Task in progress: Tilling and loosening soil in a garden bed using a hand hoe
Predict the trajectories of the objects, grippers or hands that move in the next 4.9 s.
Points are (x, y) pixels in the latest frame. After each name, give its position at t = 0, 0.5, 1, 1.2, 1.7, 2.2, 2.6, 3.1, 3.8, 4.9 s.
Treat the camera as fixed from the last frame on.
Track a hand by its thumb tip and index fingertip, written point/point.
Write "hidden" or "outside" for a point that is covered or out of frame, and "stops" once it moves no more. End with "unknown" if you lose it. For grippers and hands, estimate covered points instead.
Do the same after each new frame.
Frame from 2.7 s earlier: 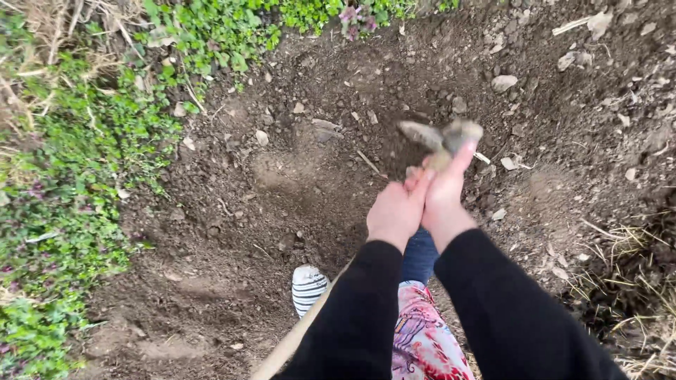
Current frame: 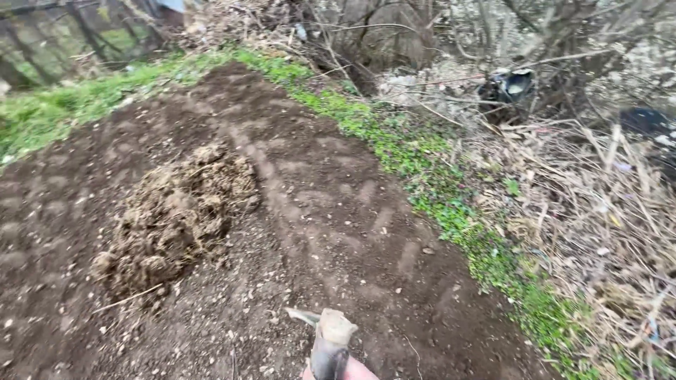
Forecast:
wooden-handled metal hoe: hidden (205, 315) (209, 271) (215, 231) (211, 150) (154, 98) (143, 84) (165, 44) (147, 21) outside

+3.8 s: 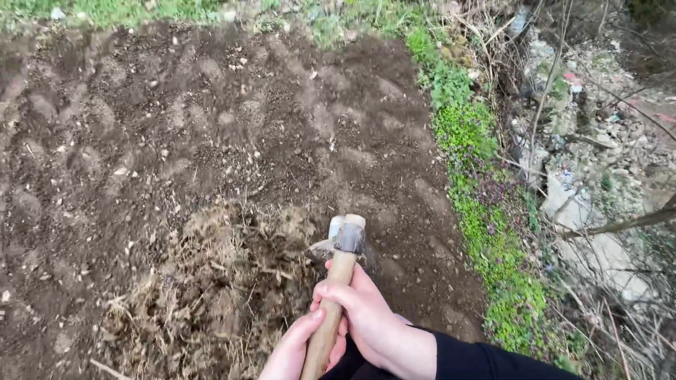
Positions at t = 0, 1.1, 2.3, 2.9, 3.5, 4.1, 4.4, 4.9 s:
wooden-handled metal hoe: (342, 264) outside outside outside outside outside outside outside
left hand: (321, 308)/(346, 330) outside/(287, 8) outside outside outside outside outside outside
right hand: (320, 287)/(325, 266) outside outside outside outside outside outside outside

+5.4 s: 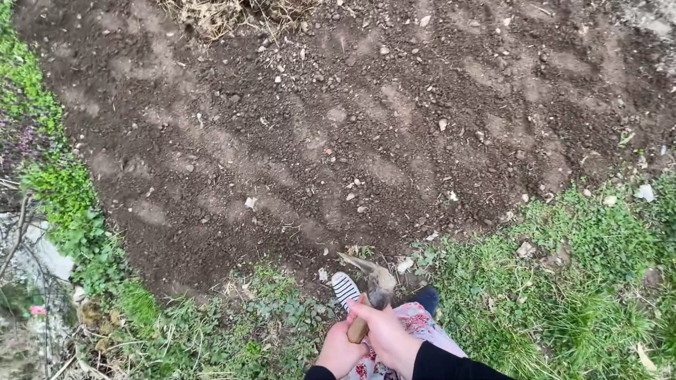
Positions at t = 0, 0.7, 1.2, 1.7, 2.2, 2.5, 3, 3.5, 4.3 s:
wooden-handled metal hoe: (374, 294) (385, 240) (392, 205) (372, 195) (372, 222) (377, 199) (385, 215) (410, 187) (426, 188)
left hand: (363, 350)/(361, 341) (377, 263)/(374, 266) (388, 224)/(387, 230) (377, 218)/(375, 220) (376, 244)/(372, 245) (374, 212)/(377, 217) (381, 227)/(383, 240) (408, 195)/(408, 212) (424, 192)/(423, 209)
right hand: (348, 301)/(356, 307) (369, 238)/(373, 241) (380, 206)/(385, 207) (361, 199)/(364, 202) (363, 227)/(366, 224) (367, 205)/(371, 203) (375, 219)/(377, 222) (418, 183)/(405, 189) (437, 184)/(422, 193)

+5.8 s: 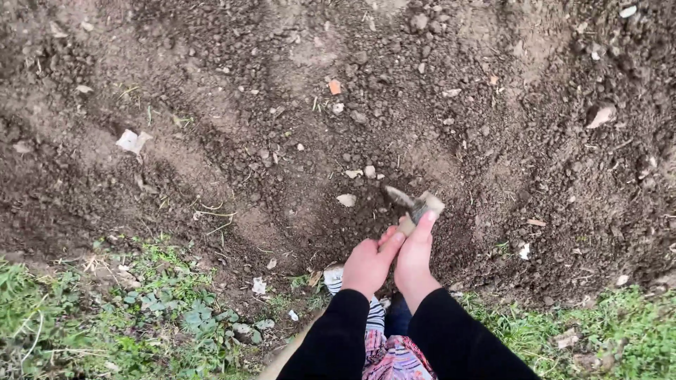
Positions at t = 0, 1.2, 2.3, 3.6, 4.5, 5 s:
wooden-handled metal hoe: (413, 216) (356, 159) (373, 158) (448, 78) (520, 74) (441, 121)
left hand: (406, 235)/(390, 258) (353, 177)/(361, 208) (373, 181)/(377, 207) (437, 107)/(439, 148) (508, 102)/(493, 135) (433, 147)/(434, 184)
right hand: (435, 213)/(400, 222) (376, 145)/(349, 170) (387, 151)/(362, 171) (470, 62)/(432, 84) (554, 64)/(503, 83) (449, 117)/(427, 135)

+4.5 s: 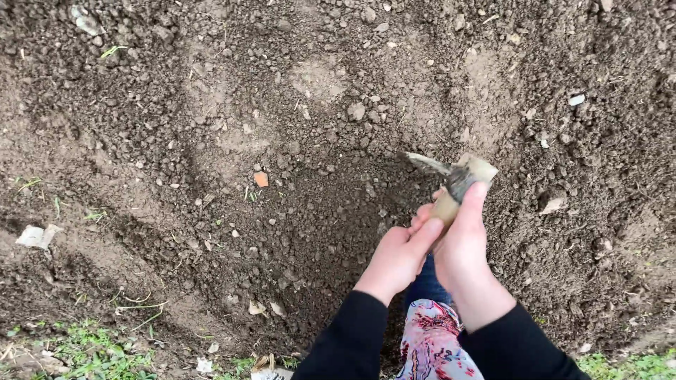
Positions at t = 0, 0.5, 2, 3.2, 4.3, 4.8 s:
wooden-handled metal hoe: (452, 193) (372, 232) (261, 214) (249, 332) (475, 141) (497, 97)
left hand: (439, 224)/(424, 260) (362, 265)/(362, 310) (248, 248)/(263, 295) (244, 361)/outside (449, 174)/(432, 207) (491, 117)/(444, 161)
right hand: (486, 187)/(436, 196) (379, 232)/(359, 242) (253, 217)/(256, 224) (219, 357)/(242, 324) (429, 157)/(437, 163) (458, 106)/(467, 118)

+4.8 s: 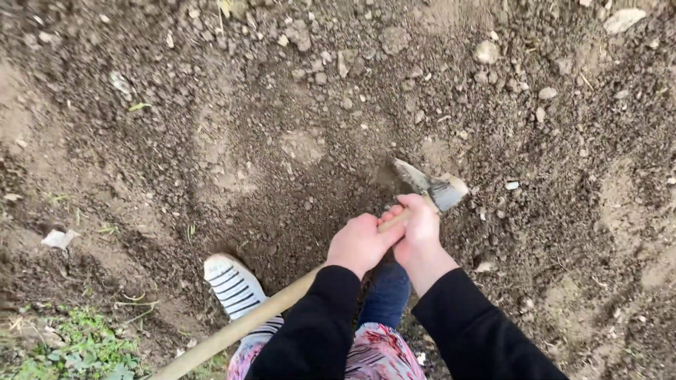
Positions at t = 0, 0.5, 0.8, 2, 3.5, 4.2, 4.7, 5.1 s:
wooden-handled metal hoe: (423, 201) (376, 216) (364, 205) (289, 162) (181, 198) (168, 209) (171, 196) (179, 210)
left hand: (406, 225)/(379, 241) (356, 245)/(340, 264) (341, 236)/(329, 257) (272, 200)/(277, 225) (179, 234)/(195, 263) (149, 252)/(168, 258) (173, 235)/(170, 263) (170, 250)/(169, 280)
right hand: (399, 197)/(405, 206) (350, 223)/(357, 229) (336, 213)/(343, 216) (265, 173)/(271, 178) (155, 211)/(161, 223) (164, 243)/(166, 240) (159, 223)/(160, 226) (165, 233)/(167, 234)

